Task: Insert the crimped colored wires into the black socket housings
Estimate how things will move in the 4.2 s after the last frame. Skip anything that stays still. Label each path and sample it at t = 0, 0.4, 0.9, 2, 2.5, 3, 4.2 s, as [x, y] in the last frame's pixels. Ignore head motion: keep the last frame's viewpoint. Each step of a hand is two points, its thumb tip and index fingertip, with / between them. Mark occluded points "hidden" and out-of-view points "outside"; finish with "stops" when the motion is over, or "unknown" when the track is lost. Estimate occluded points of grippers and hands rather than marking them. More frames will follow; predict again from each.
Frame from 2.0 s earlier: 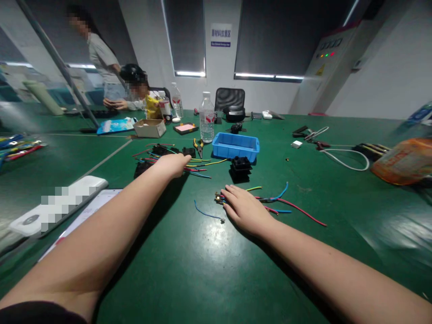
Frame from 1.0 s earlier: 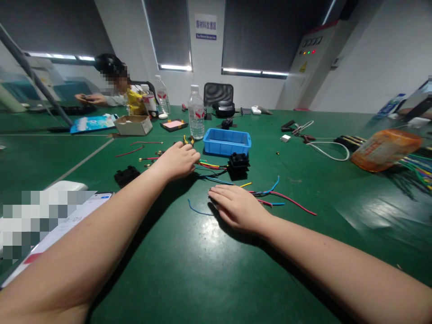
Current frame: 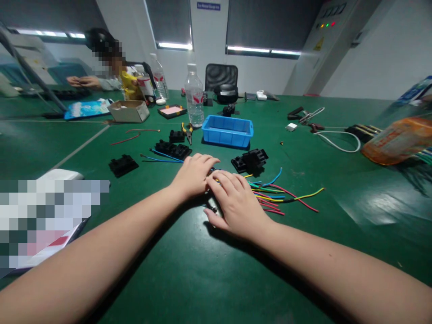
thin blue crimped wire: [196, 202] [196, 202] [196, 202] [196, 202] [196, 202] [196, 202] [200, 190]
long blue crimped wire: [165, 160] [175, 167] [181, 168] hidden hidden hidden hidden
left hand: [216, 172]/[219, 163] [182, 170]/[190, 165] [171, 166]/[177, 167] [190, 177]/[194, 178] [204, 170]/[211, 163] [211, 172]/[214, 176] [187, 156]/[197, 155]
right hand: [206, 211]/[207, 183] [210, 204]/[217, 176] [212, 201]/[216, 181] [215, 197]/[220, 171] [215, 195]/[218, 177] [216, 193]/[221, 173] [214, 195]/[219, 176]

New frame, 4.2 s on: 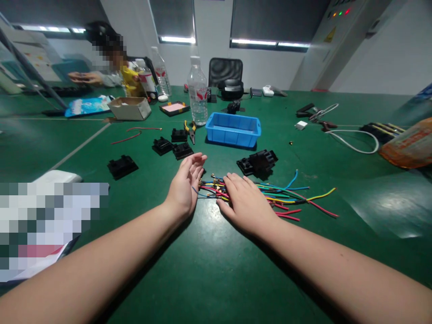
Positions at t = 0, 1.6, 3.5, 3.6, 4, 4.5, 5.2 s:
bundle of colored crimped wires: [258, 194] [273, 199] [269, 197] [271, 198] [263, 198] [250, 193] [251, 193]
pair of red crimped wires: [134, 134] [134, 134] hidden [144, 155] [167, 187] [179, 190] [184, 190]
left hand: [189, 158]/[200, 157] [182, 145]/[177, 141] unknown

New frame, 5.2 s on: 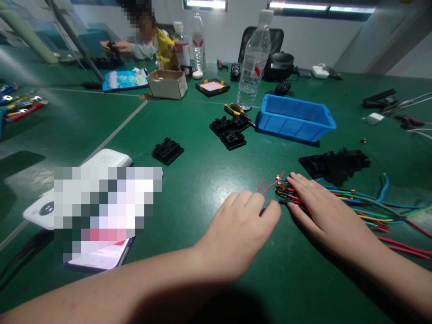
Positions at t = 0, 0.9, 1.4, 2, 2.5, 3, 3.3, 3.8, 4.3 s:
bundle of colored crimped wires: [348, 204] [347, 210] [340, 225] [342, 227] [331, 225] [322, 222] [325, 220] [323, 222] [320, 221]
pair of red crimped wires: [263, 190] [264, 192] [275, 193] hidden hidden hidden hidden hidden hidden
left hand: [267, 224]/[267, 213] [248, 210]/[255, 209] [260, 209]/[257, 205] [292, 248]/[287, 250] [289, 260]/[284, 212] [269, 226]/[273, 218] [271, 225]/[273, 203] [271, 229]/[268, 209] [275, 231]/[270, 207]
right hand: [289, 206]/[286, 181] [286, 214]/[281, 187] [282, 240]/[270, 209] [309, 240]/[283, 226] [313, 206]/[297, 195] [296, 247]/[282, 201] [289, 231]/[273, 209] [284, 238]/[275, 200] [286, 229]/[281, 214]

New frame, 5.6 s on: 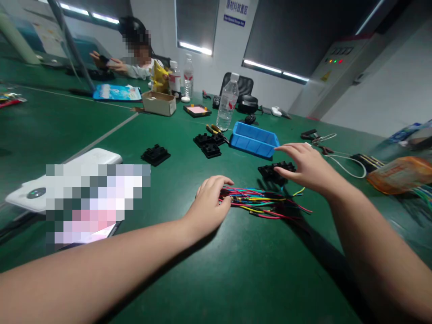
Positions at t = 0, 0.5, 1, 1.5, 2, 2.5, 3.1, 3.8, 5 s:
bundle of colored crimped wires: [258, 201] [256, 198] [254, 202] [259, 203] [259, 201] [257, 196] [259, 191] [256, 186] [256, 186]
black socket housing: [283, 170] [267, 165] [267, 159] [262, 170] [255, 184] [252, 207] [255, 197] [242, 216] [238, 221]
left hand: [227, 198]/[234, 187] [227, 197]/[233, 188] [225, 202]/[232, 190] [230, 209]/[238, 200] [238, 213]/[234, 210] [233, 209]/[233, 208] [234, 207]/[235, 203] [226, 204]/[229, 204] [239, 225]/[236, 215]
right hand: [274, 173]/[272, 154] [267, 174]/[262, 159] [254, 166]/[261, 153] [253, 177]/[255, 170] [248, 194]/[246, 180] [249, 218]/[243, 195] [252, 202]/[245, 186] [236, 227]/[235, 208] [247, 230]/[245, 220]

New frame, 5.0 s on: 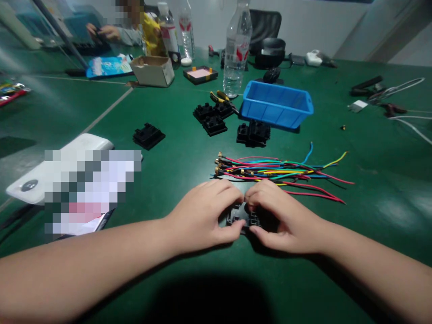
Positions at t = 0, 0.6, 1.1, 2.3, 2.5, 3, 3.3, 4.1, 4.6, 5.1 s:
left hand: [243, 223]/[241, 208] [244, 223]/[240, 209] [247, 231]/[246, 207] [241, 225]/[244, 209] stops
right hand: [253, 229]/[250, 217] [254, 228]/[259, 219] [253, 232]/[249, 207] [252, 234]/[248, 218] stops

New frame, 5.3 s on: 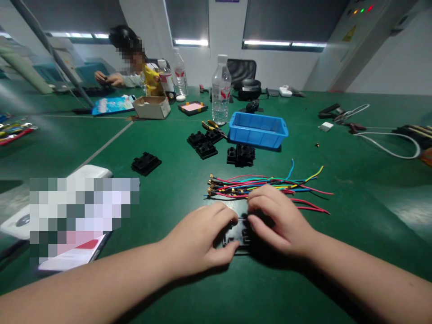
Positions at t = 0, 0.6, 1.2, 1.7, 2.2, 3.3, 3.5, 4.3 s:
thin blue crimped wire: hidden hidden [216, 192] [216, 192] [219, 191] [240, 215] [244, 217] [279, 222]
left hand: [234, 243]/[236, 229] [240, 247]/[240, 228] [241, 246]/[239, 229] [241, 245]/[238, 228] [242, 244]/[240, 227] [241, 241]/[239, 225] [239, 240]/[238, 224] [237, 230]/[237, 219]
right hand: [249, 219]/[247, 215] [247, 196]/[244, 179] [255, 177]/[249, 174] [241, 189]/[238, 186] [240, 189]/[241, 186] [247, 217]/[248, 219] [245, 218]/[247, 220] [248, 221]/[248, 220]

